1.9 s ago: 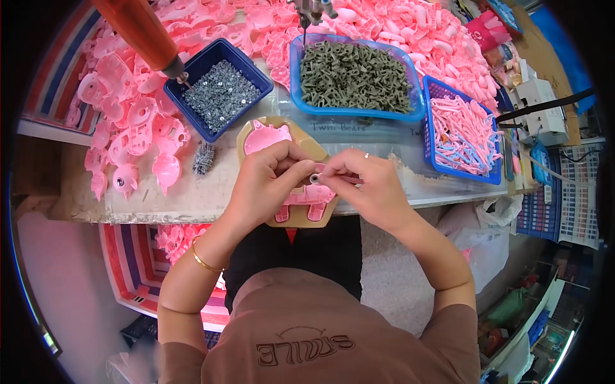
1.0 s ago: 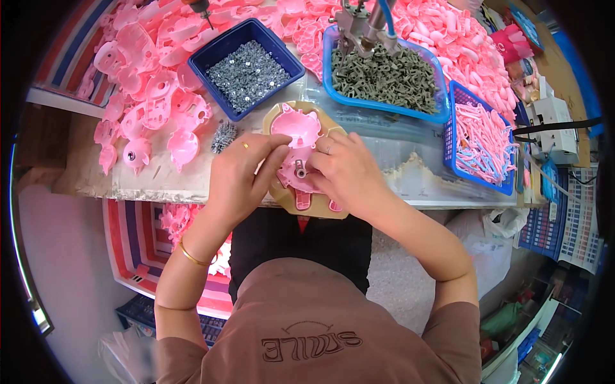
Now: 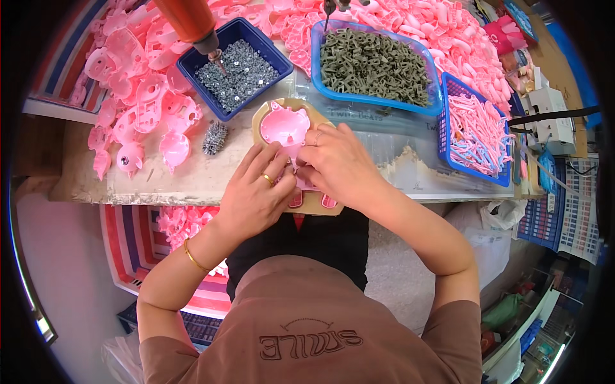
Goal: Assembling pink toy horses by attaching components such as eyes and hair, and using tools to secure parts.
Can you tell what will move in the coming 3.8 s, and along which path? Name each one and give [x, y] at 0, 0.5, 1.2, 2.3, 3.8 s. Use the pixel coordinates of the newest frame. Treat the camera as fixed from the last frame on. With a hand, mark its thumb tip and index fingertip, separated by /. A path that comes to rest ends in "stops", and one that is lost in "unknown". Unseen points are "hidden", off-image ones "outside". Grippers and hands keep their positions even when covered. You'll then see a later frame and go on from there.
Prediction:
orange electric screwdriver: [189, 19] [189, 19] outside outside [408, 73]
thin pink linkage rod: [302, 169] [312, 167] stops
right hand: [306, 171]/[301, 159] [330, 174]/[337, 169] [184, 47]/outside [228, 9]/outside [335, 114]/[327, 91]

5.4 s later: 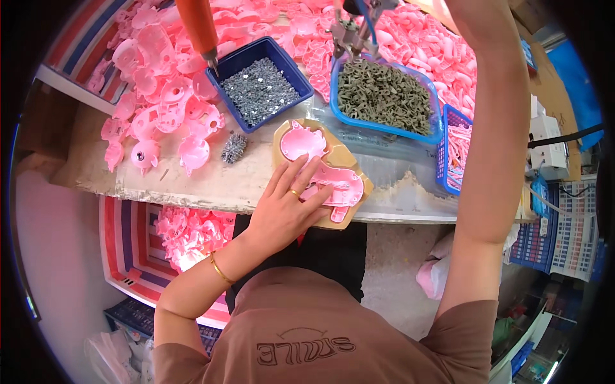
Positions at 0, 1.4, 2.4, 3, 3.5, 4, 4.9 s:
black pneumatic screwdriver with blue hose: hidden [407, 20] outside stops
pink toy horse hind leg: hidden hidden [374, 191] [334, 204] [332, 205] [337, 199] [336, 200]
left hand: [325, 212]/[327, 189] [309, 221]/[308, 209] [357, 211]/[365, 158] [318, 227]/[335, 212] [320, 232]/[334, 213] [325, 224]/[339, 208] [324, 226]/[337, 211]

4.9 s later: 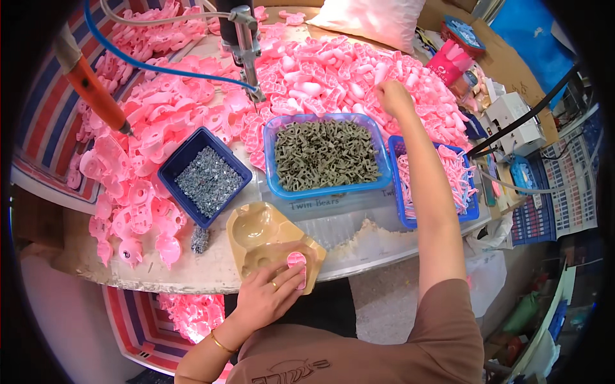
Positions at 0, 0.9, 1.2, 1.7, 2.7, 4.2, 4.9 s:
pink toy horse body shell: [169, 230] [169, 230] [169, 230] [169, 230] [253, 245] [279, 248] [273, 247]
pink toy horse hind leg: [297, 269] [303, 267] [303, 268] [302, 281] stops
pink toy horse front leg: hidden [382, 116] [295, 250] [272, 275] [272, 285] stops
left hand: [296, 291]/[303, 276] [300, 290]/[306, 274] [301, 299]/[308, 285] [241, 302]/[240, 293] [185, 279]/[180, 241] [295, 275]/[288, 242] [297, 271]/[289, 238]
right hand: [376, 86]/[375, 84] [392, 111]/[389, 100] [311, 258]/[309, 248] [282, 296]/[282, 283] [285, 281]/[276, 268] [321, 246]/[320, 235] [323, 176]/[323, 173]

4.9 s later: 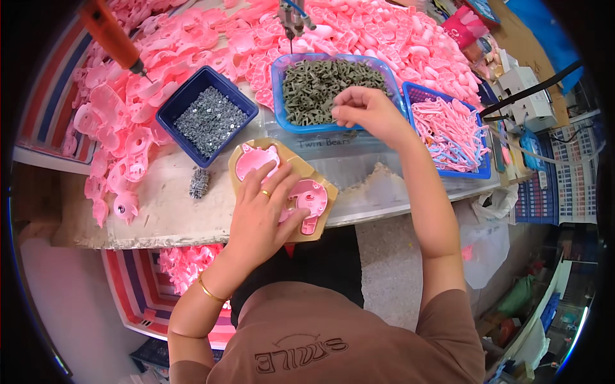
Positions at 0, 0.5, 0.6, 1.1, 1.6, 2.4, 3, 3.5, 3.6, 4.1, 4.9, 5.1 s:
orange electric screwdriver: [111, 36] [111, 36] [111, 36] [111, 36] [111, 36] [111, 36] [111, 36] [111, 36] [111, 36] [111, 36] [136, 32] [163, 46]
thin pink linkage rod: hidden hidden hidden [447, 117] [323, 186] [318, 202] [280, 201] [278, 200] [281, 200] [291, 196] [290, 201] [290, 201]
small gray plastic connector: [335, 106] [310, 193] [310, 194] [306, 190] [305, 177] [308, 202] [272, 199] hidden hidden hidden [276, 200] [276, 200]
left hand: [303, 214]/[296, 176] [311, 201]/[319, 181] [311, 202]/[318, 186] [299, 181]/[309, 182] [299, 173]/[306, 170] [304, 188]/[313, 182] [237, 180]/[242, 172] [269, 219]/[271, 204] [271, 222]/[274, 205] [270, 222]/[275, 204] [218, 158]/[214, 155] [212, 144]/[201, 142]
right hand: [334, 113]/[334, 112] [385, 150]/[385, 142] [426, 131]/[428, 126] [442, 113]/[441, 115] [335, 199]/[342, 188] [326, 210]/[318, 194] [284, 207]/[285, 196] [283, 205]/[284, 196] [290, 204]/[291, 193] [310, 198]/[316, 194] [95, 51]/outside [107, 53]/[118, 18]

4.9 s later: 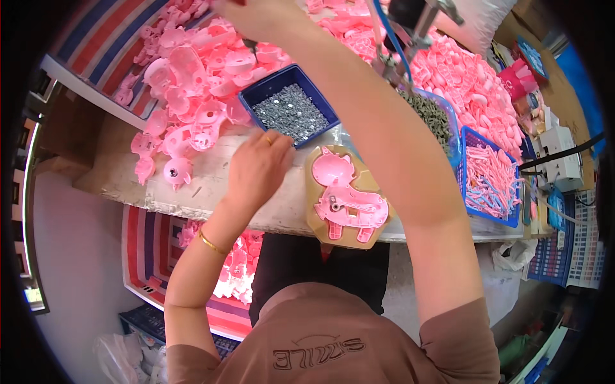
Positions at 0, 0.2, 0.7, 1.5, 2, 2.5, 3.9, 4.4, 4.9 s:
orange electric screwdriver: [240, 10] [257, 33] [313, 43] [382, 85] [397, 103] [417, 140] [240, 63] stops
black pneumatic screwdriver with blue hose: [408, 24] [408, 24] [408, 24] [408, 24] [408, 24] [408, 24] [380, 47] [409, 112] [391, 120]
left hand: [289, 153]/[285, 149] [280, 139]/[269, 134] [287, 129]/[285, 128] [340, 188]/[342, 179] [346, 204]/[349, 194] [348, 223]/[358, 208] [348, 229]/[352, 207] stops
right hand: [206, 9]/outside [211, 18]/outside [283, 38]/[299, 10] [329, 106]/[330, 113] [341, 128]/[338, 132] [380, 163]/[372, 148] unknown

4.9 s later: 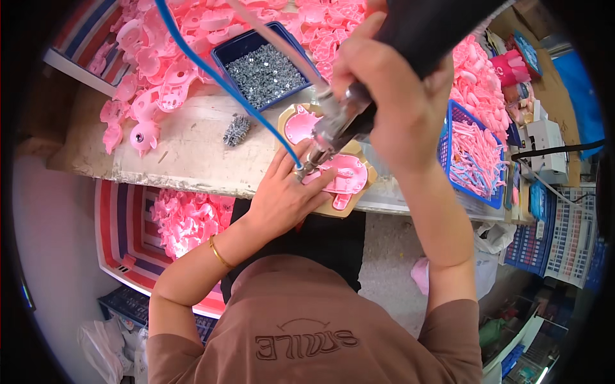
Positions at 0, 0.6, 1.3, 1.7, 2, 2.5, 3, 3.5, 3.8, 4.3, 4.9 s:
black pneumatic screwdriver with blue hose: [384, 72] outside stops
pink toy horse body shell: [327, 161] [242, 228] hidden hidden hidden hidden hidden hidden hidden hidden hidden
pink toy horse body shell with eye: [146, 119] [146, 119] [146, 119] [146, 119] [146, 119] [146, 119] [146, 119] [144, 117] [125, 120] [324, 125] [327, 160]
pink toy horse hind leg: [341, 201] [248, 281] hidden hidden hidden hidden hidden hidden hidden hidden hidden
pink toy horse hind leg: hidden hidden [433, 90] [386, 173] [352, 181] [348, 187] [341, 199] stops
left hand: [324, 195]/[329, 173] [229, 252]/[226, 233] [324, 198]/[341, 158] [362, 182]/[378, 169] [326, 210]/[346, 197] [330, 219]/[343, 198] [298, 227]/[310, 216] [160, 142]/[142, 120] [144, 151]/[128, 141] [292, 210]/[287, 183] [318, 200]/[317, 144]
right hand: [339, 66]/[342, 55] [456, 25]/[453, 17] [440, 97]/[441, 98] [430, 85]/[432, 83] [445, 58]/[444, 57] [469, 53]/[461, 53] [317, 179]/[310, 167] [318, 178]/[315, 170] [312, 179]/[308, 168] [358, 171]/[356, 142] [353, 196]/[355, 162]

